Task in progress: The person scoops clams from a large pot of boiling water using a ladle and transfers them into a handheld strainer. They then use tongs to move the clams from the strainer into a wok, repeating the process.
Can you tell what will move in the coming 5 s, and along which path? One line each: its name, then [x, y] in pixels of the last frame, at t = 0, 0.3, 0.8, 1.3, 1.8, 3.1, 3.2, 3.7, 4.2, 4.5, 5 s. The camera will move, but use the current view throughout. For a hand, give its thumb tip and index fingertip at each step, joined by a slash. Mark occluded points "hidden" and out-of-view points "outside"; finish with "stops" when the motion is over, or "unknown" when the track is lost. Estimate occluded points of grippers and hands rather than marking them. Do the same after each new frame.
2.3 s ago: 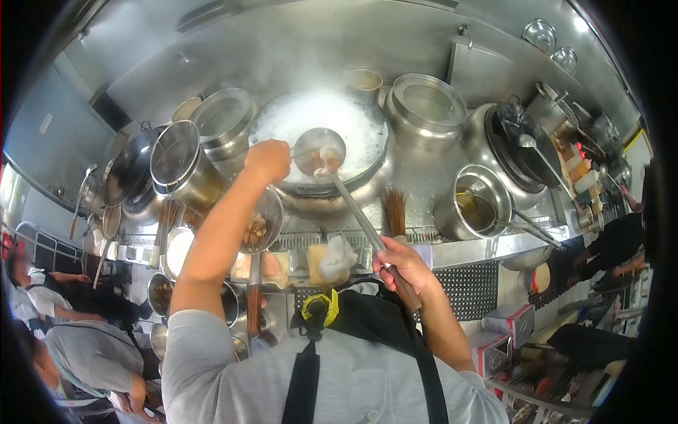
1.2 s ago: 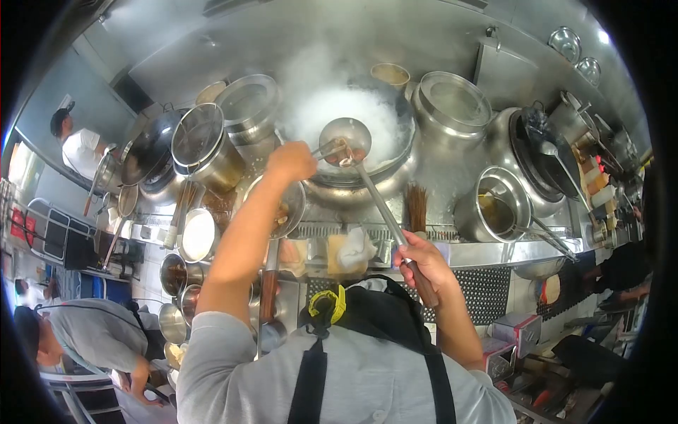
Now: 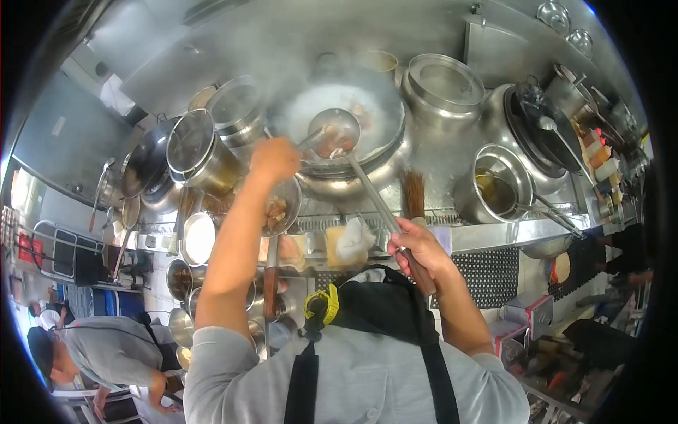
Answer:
long steel ladle with wooden handle: [355, 164] [356, 164] [357, 161] [355, 160] [350, 161] [390, 127] [391, 124] [341, 141] [337, 152] [337, 148] [343, 147]
metal tongs: [308, 141] [322, 135] [319, 134] [246, 177] [300, 170] [247, 218] [249, 218] [250, 222] [251, 195] [280, 150] [267, 139]
clam: hidden hidden hidden hidden hidden hidden hidden hidden hidden [281, 135] [291, 126]
left hand: [297, 158]/[293, 156] [311, 158]/[306, 153] [301, 146]/[295, 151] [231, 203]/[231, 213] [291, 173]/[284, 175] [243, 238]/[237, 240] [244, 240]/[238, 241] [245, 246]/[241, 249] [251, 193]/[243, 195] [274, 152]/[263, 153] [252, 151]/[249, 153]
right hand: [393, 235]/[388, 218] [394, 235]/[388, 220] [396, 234]/[388, 218] [402, 229]/[393, 216] [396, 233]/[391, 219] [404, 179]/[408, 152] [399, 170]/[404, 148] [352, 167]/[351, 163] [377, 205]/[372, 187] [388, 204]/[379, 184] [391, 201]/[382, 184]

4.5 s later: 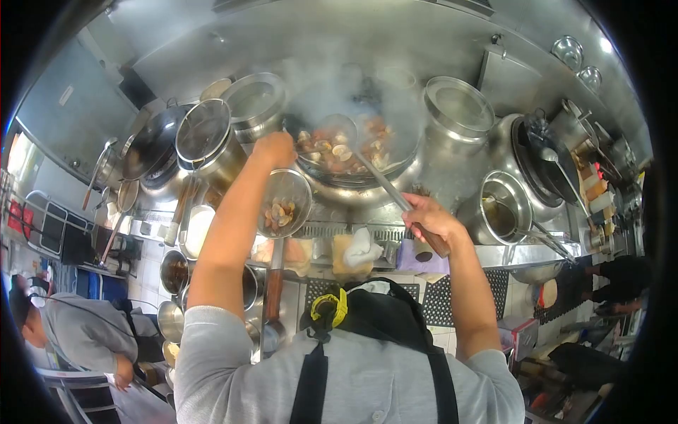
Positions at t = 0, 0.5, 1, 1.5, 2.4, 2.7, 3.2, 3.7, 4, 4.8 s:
metal tongs: [301, 152] [290, 139] [261, 193] [329, 144] [321, 149] [326, 153] [260, 190] [309, 142] [307, 140] [333, 152]
clam: [304, 137] [316, 129] hidden hidden hidden hidden hidden hidden hidden hidden
clam: hidden hidden hidden hidden [348, 148] [348, 149] [288, 179] hidden hidden hidden
left hand: [295, 153]/[283, 153] [273, 149]/[269, 151] [253, 196]/[246, 194] [316, 151]/[309, 149] [306, 160]/[297, 158] [311, 160]/[305, 158] [251, 199]/[243, 205] [297, 147]/[289, 144] [285, 143]/[279, 142] [319, 159]/[308, 157]

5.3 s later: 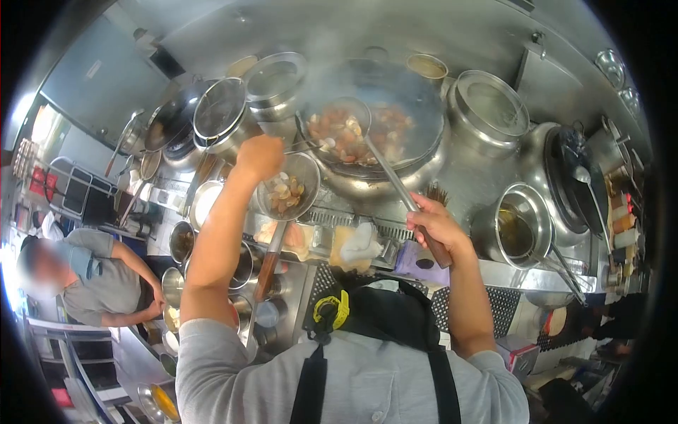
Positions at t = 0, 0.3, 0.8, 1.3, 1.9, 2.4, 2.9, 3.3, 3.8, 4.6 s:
metal tongs: [292, 151] [311, 136] [254, 182] [317, 133] [316, 118] [326, 114] [269, 156] [310, 136] [275, 158] [280, 150]
left hand: [277, 157]/[272, 157] [286, 145]/[286, 145] [242, 189]/[237, 190] [301, 147]/[293, 144] [286, 127]/[285, 124] [305, 119]/[304, 117] [259, 166]/[250, 163] [290, 147]/[285, 146] [266, 161]/[254, 163] [260, 160]/[254, 163]

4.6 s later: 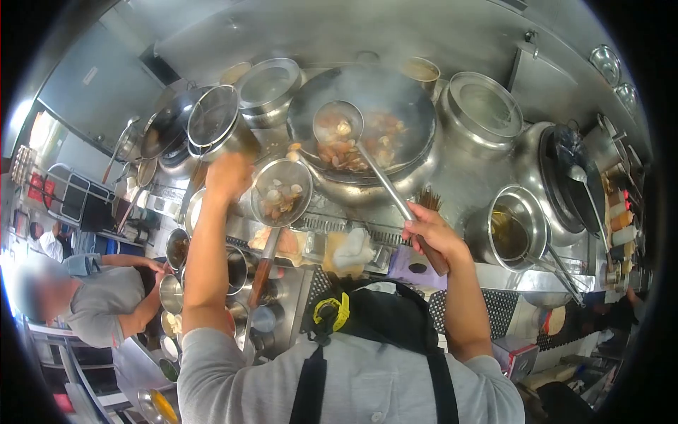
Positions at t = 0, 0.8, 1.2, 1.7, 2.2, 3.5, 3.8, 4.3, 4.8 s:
metal tongs: [270, 158] [316, 156] [252, 184] [311, 141] [262, 174] [268, 167] [267, 171] [301, 132] [298, 135]
left hand: [250, 169]/[246, 172] [292, 168]/[290, 167] [241, 198]/[233, 200] [299, 152]/[291, 150] [243, 184]/[239, 184] [248, 181]/[246, 177] [257, 180]/[247, 180] [285, 143]/[281, 139] [282, 138]/[277, 137]

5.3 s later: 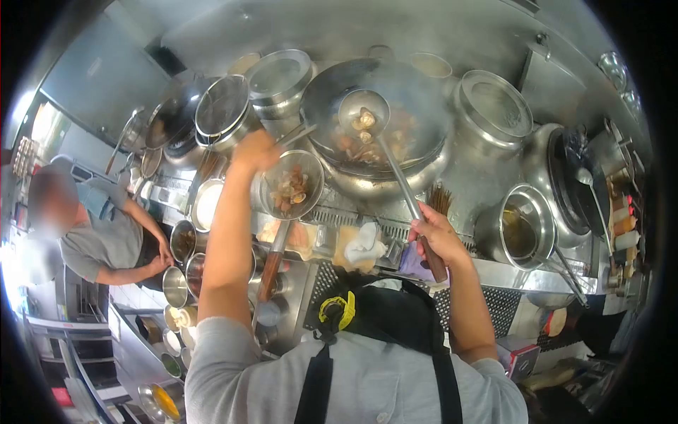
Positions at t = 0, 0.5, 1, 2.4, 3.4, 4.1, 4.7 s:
metal tongs: [295, 136] [300, 127] [316, 136] [271, 164] [343, 134] [348, 128] [277, 175]
left hand: [276, 150]/[267, 154] [281, 138]/[275, 142] [298, 146]/[290, 158] [260, 175]/[255, 189] [332, 144]/[322, 140] [330, 138]/[322, 138] [270, 179]/[262, 181]

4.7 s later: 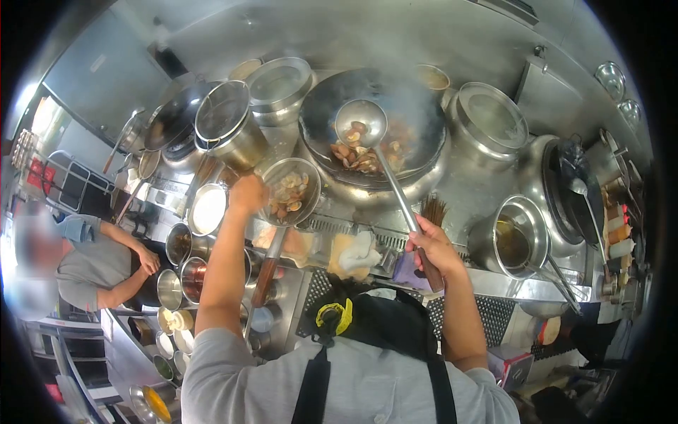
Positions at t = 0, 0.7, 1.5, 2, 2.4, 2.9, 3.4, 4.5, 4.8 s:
long steel ladle with wooden handle: [380, 156] [380, 157] [380, 157] [379, 155] [389, 149] [436, 142] [394, 175] [387, 174] [385, 170]
metal tongs: [275, 182] [322, 139] [264, 189] [341, 153] [337, 155] [264, 188] [280, 173] [264, 187] [268, 173]
left hand: [268, 186]/[260, 188] [313, 154]/[299, 153] [256, 197]/[248, 198] [330, 160]/[322, 156] [319, 165]/[310, 163] [251, 205]/[243, 205] [268, 191]/[259, 191] [252, 197]/[246, 204] [259, 187]/[251, 189]
right hand: [412, 234]/[409, 213] [409, 236]/[407, 215] [410, 238]/[408, 217] [410, 237]/[408, 217] [407, 237]/[414, 208] [449, 213]/[458, 187] [434, 244]/[432, 221] [425, 249]/[422, 227] [421, 241]/[418, 221]

